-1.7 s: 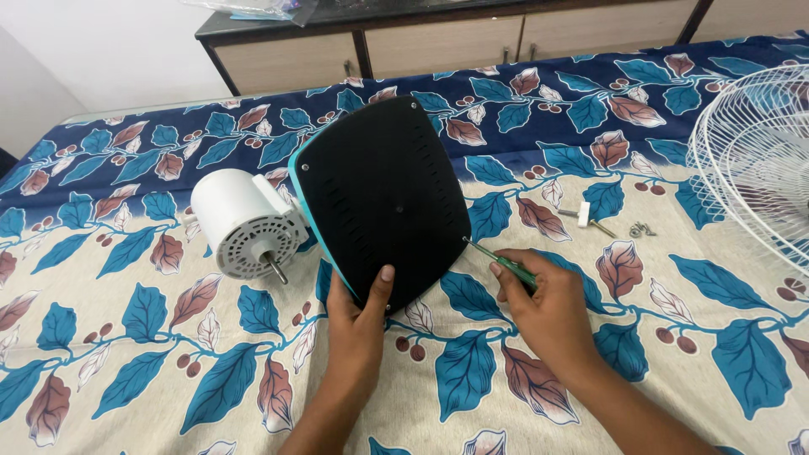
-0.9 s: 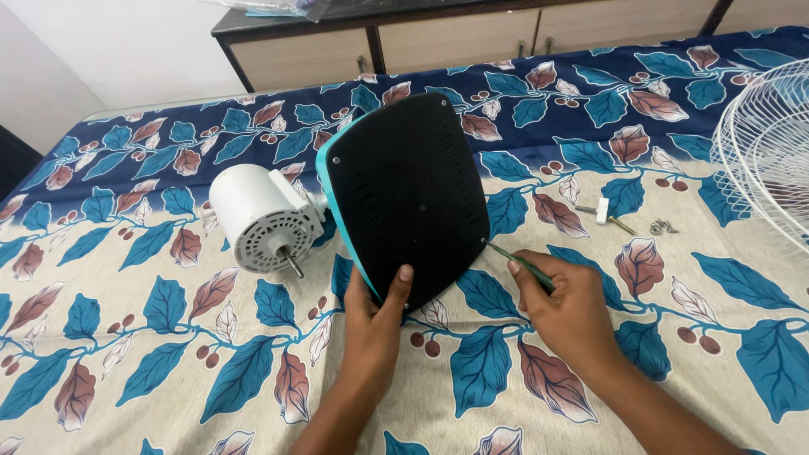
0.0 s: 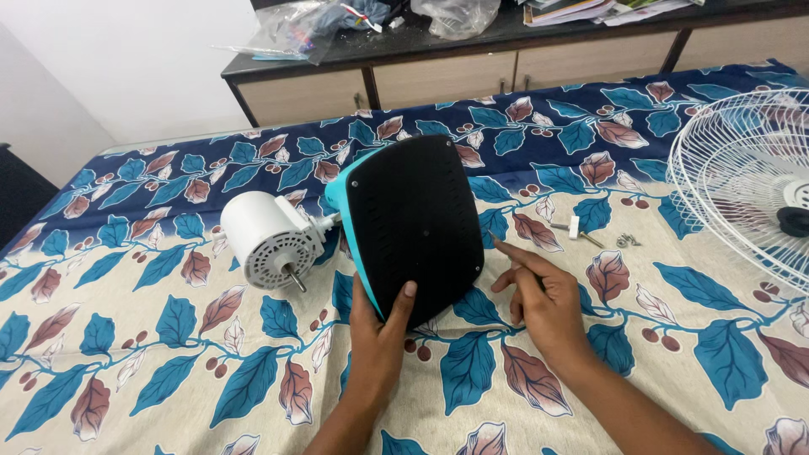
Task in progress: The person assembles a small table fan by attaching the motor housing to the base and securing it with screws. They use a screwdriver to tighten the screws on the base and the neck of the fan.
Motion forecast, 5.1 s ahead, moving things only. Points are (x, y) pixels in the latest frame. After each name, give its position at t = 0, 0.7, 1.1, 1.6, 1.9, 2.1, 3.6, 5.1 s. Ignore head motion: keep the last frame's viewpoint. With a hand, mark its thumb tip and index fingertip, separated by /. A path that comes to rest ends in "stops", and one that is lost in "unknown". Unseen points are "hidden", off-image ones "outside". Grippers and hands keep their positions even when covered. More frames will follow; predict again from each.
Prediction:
teal fan base with neck and black underside: (407, 230) (431, 227) (423, 221) (423, 221) (435, 192) (439, 186) (497, 275) (404, 332)
white fan motor housing: (269, 239) (269, 239) (269, 239) (269, 239) (245, 232) (236, 237) (25, 283) (425, 29)
green screwdriver: (516, 262) (521, 261) (524, 262) (292, 183) hidden hidden (345, 168) (444, 149)
left hand: (411, 281)/(383, 266) (361, 280)/(369, 271) (362, 279)/(364, 268) (227, 228)/(195, 238) (254, 246)/(208, 243) (271, 249)/(195, 230) (143, 290)/outside (404, 144)/outside
right hand: (519, 270)/(497, 247) (503, 274)/(494, 262) (504, 271)/(495, 257) (293, 230)/(291, 203) (338, 213)/(336, 190) (354, 213)/(353, 190) (377, 274)/(331, 194) (393, 167)/(401, 121)

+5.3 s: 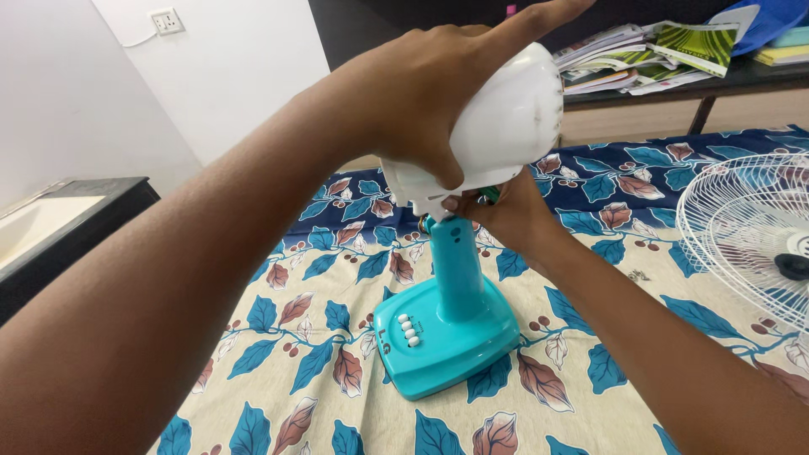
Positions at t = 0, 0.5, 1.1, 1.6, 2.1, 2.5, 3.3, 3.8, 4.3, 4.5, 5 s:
teal fan base with neck and black underside: (449, 316) (451, 317) (454, 318) (462, 315) (456, 314) (463, 316) (464, 301) stops
white fan motor housing: (478, 129) (480, 122) (481, 117) (500, 120) (492, 133) (496, 135) (519, 146) (500, 138) (479, 142) (474, 145) (449, 123)
green screwdriver: (485, 193) (485, 192) (486, 195) (497, 198) (497, 205) (503, 209) (619, 286) (619, 295) (620, 304) stops
long brass bolt: (607, 276) (607, 276) (607, 276) (607, 276) (607, 276) (607, 276) (607, 276) (618, 266) (575, 250) (507, 257) (457, 212)
left hand: (461, 189)/(566, 12) (457, 173)/(549, 7) (449, 174)/outside (445, 185)/(512, 54) (439, 201)/(517, 69) (434, 205)/(511, 74) (441, 218)/(495, 97) (437, 223)/(462, 97) (428, 222)/(458, 92) (422, 219)/(459, 94) (398, 186)/(439, 83)
right hand: (446, 207)/(450, 179) (447, 207)/(455, 203) (445, 206)/(455, 206) (452, 208)/(456, 182) (452, 220)/(459, 180) (450, 224)/(459, 185) (608, 316)/(608, 305) (603, 267)/(612, 259) (570, 257)/(571, 235) (514, 257)/(510, 242) (471, 215)/(467, 201)

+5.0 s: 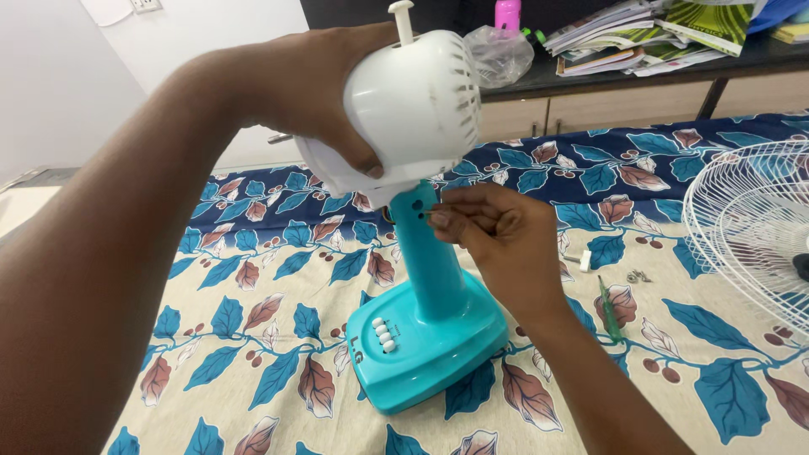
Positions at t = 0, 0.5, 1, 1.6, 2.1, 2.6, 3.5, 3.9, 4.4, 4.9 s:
teal fan base with neck and black underside: (430, 313) (430, 313) (430, 313) (430, 313) (438, 307) (446, 301) (439, 306) (448, 308) stops
white fan motor housing: (402, 111) (395, 109) (410, 121) (396, 103) (390, 94) (395, 77) (365, 84) (376, 86) stops
long brass bolt: (430, 214) (447, 342) hidden hidden (426, 197) (418, 195) (427, 192) (427, 191) (424, 187) hidden
left hand: (360, 183)/(409, 60) (360, 187)/(404, 63) (367, 196)/(421, 64) (359, 180)/(403, 57) (363, 160)/(386, 48) (377, 133)/(382, 19) (351, 146)/(346, 45) (357, 154)/(357, 45) (353, 151)/(347, 52) (355, 154)/(354, 45)
right hand: (445, 217)/(441, 200) (465, 235)/(464, 224) outside (426, 407)/(428, 397) (433, 193)/(431, 184) (407, 201)/(412, 188) (417, 195)/(420, 180) (420, 193)/(423, 182) (428, 194)/(425, 180) (426, 195)/(425, 180)

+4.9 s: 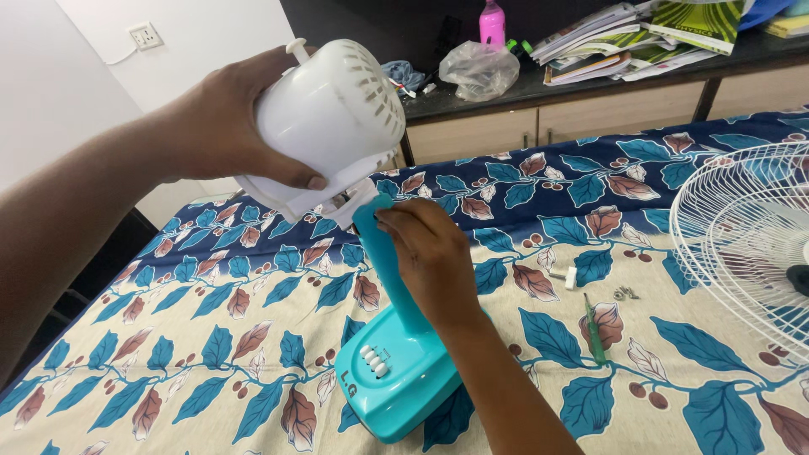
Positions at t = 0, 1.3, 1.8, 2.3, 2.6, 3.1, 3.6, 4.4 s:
white fan motor housing: (326, 123) (344, 126) (367, 132) (402, 145) (410, 143) (369, 182) (344, 214) (318, 225)
left hand: (310, 189)/(307, 83) (318, 193)/(325, 62) (342, 199)/(350, 67) (367, 214)/(389, 76) (377, 217)/(392, 72) (367, 270)/(316, 128) (361, 296)/(256, 169) (419, 344)/(349, 317)
right hand: (384, 226)/(381, 211) (375, 233)/(373, 216) (386, 234)/(379, 215) (401, 241)/(387, 231) (414, 248)/(402, 224) (618, 294)/(622, 278) (617, 301)/(622, 282) (621, 303)/(627, 295)

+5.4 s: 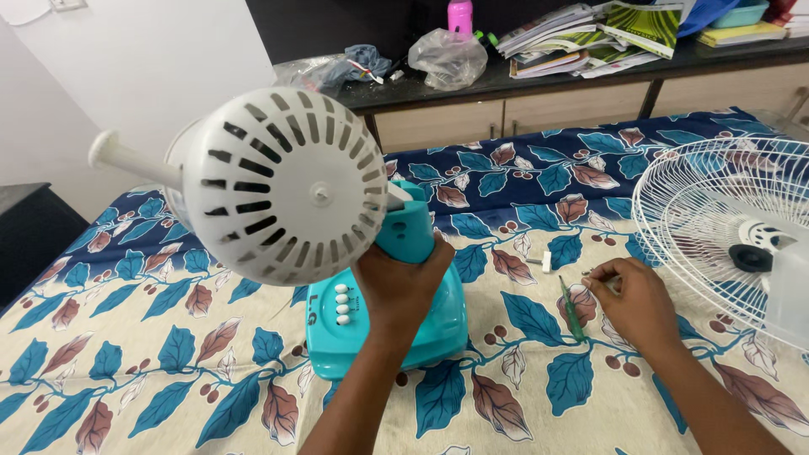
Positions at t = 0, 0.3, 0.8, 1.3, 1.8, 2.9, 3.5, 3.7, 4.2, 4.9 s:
teal fan base with neck and black underside: (389, 303) (395, 296) (409, 310) (399, 314) (384, 312) (405, 314) stops
white fan motor housing: (281, 187) (339, 150) (331, 128) (299, 155) (295, 152) (397, 127) stops
small metal nut: (587, 276) (589, 275) (590, 273) (433, 230) (437, 208) (402, 226) stops
left hand: (442, 240)/(419, 229) (464, 259)/(438, 224) (445, 267)/(425, 224) (425, 280)/(412, 227) (428, 247)/(370, 221) (414, 264)/(401, 228) (415, 253)/(367, 220) stops
right hand: (585, 283)/(597, 280) (586, 282)/(598, 279) (589, 279)/(601, 276) (441, 235)/(444, 227) (435, 214)/(438, 212) (406, 236)/(405, 218) stops

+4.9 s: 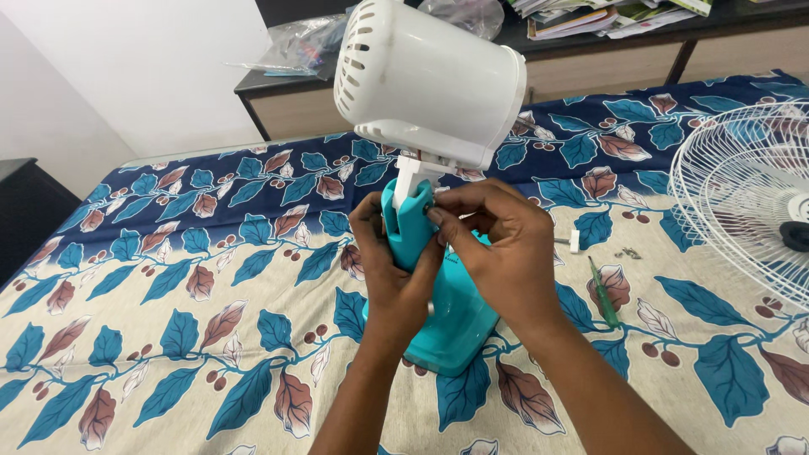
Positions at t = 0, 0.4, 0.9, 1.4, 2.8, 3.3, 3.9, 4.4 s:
small metal nut: (430, 207) (435, 212) (441, 218) (448, 224) (430, 204) stops
right hand: (436, 216)/(436, 202) (439, 409)/(441, 403) outside (458, 242)/(451, 224) (436, 219)/(434, 195) stops

